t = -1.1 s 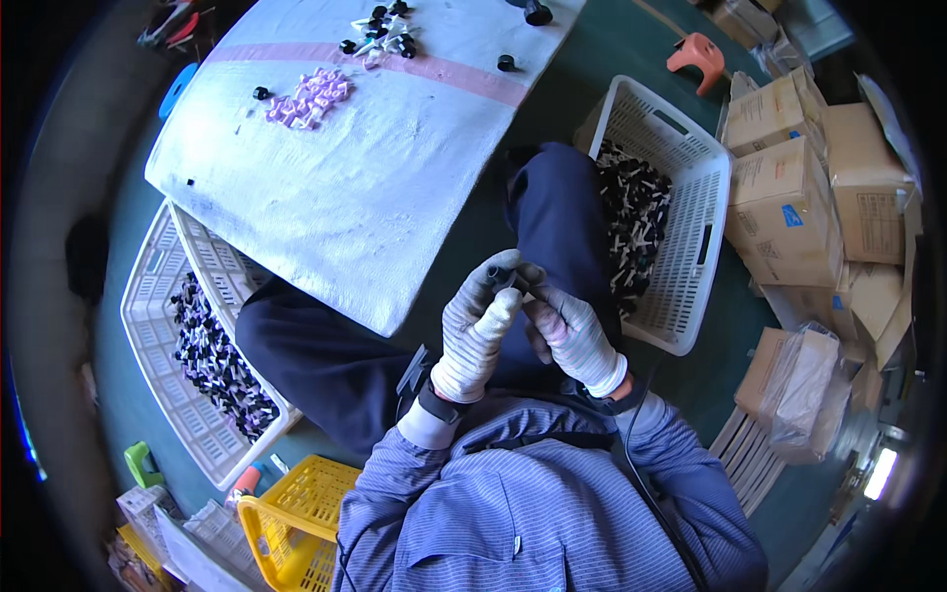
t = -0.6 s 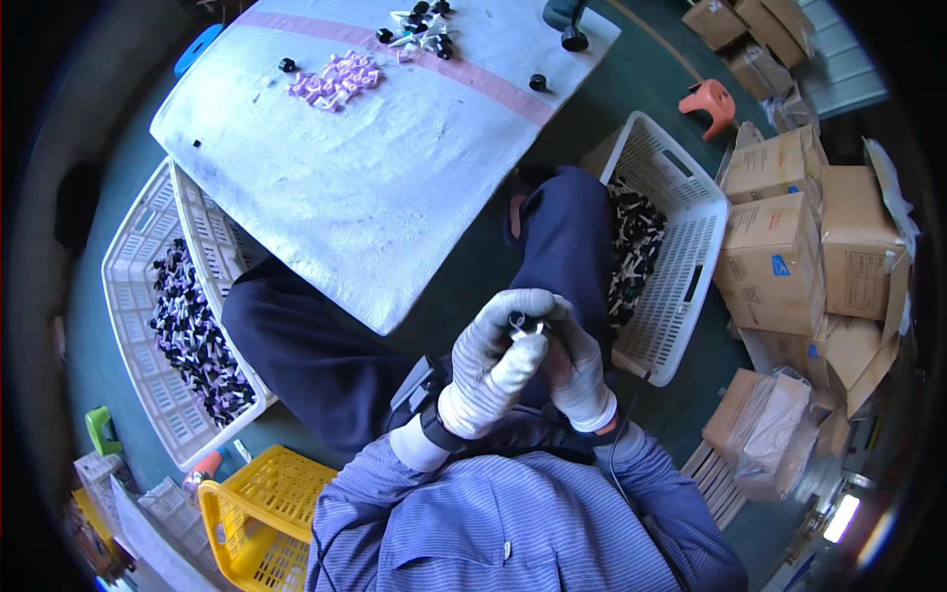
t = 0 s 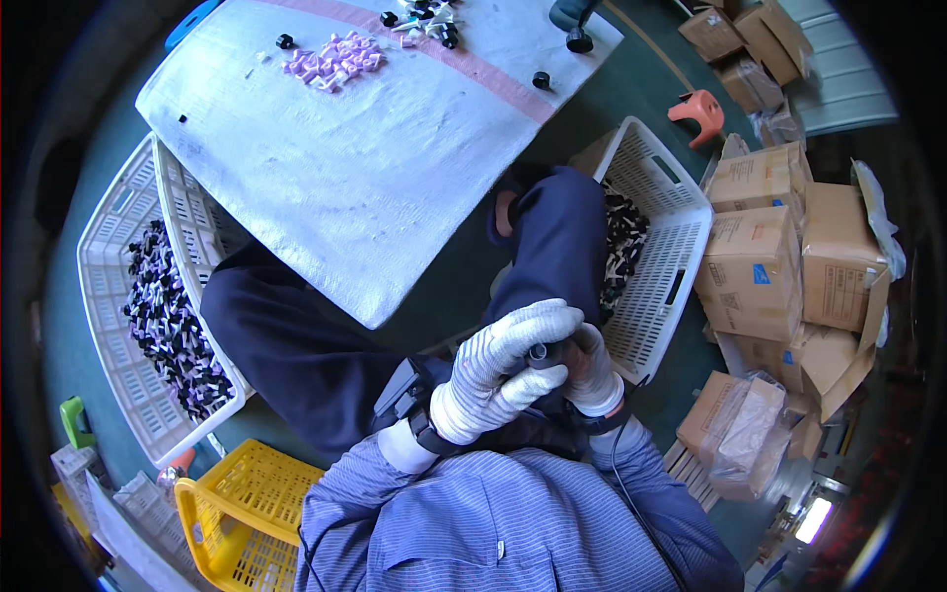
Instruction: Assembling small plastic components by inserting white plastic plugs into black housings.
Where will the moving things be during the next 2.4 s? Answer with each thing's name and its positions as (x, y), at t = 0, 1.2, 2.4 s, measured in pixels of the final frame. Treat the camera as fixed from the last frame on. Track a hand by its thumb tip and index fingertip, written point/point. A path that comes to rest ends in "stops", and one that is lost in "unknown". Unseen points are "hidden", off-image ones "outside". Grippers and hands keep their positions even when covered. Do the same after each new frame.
black plastic housing: (540, 354) (503, 313) hidden
left hand: (560, 380)/(564, 321) (519, 327)/(512, 285) (497, 319)/(496, 287)
right hand: (539, 348)/(525, 330) (547, 337)/(542, 316) (543, 320)/(544, 314)

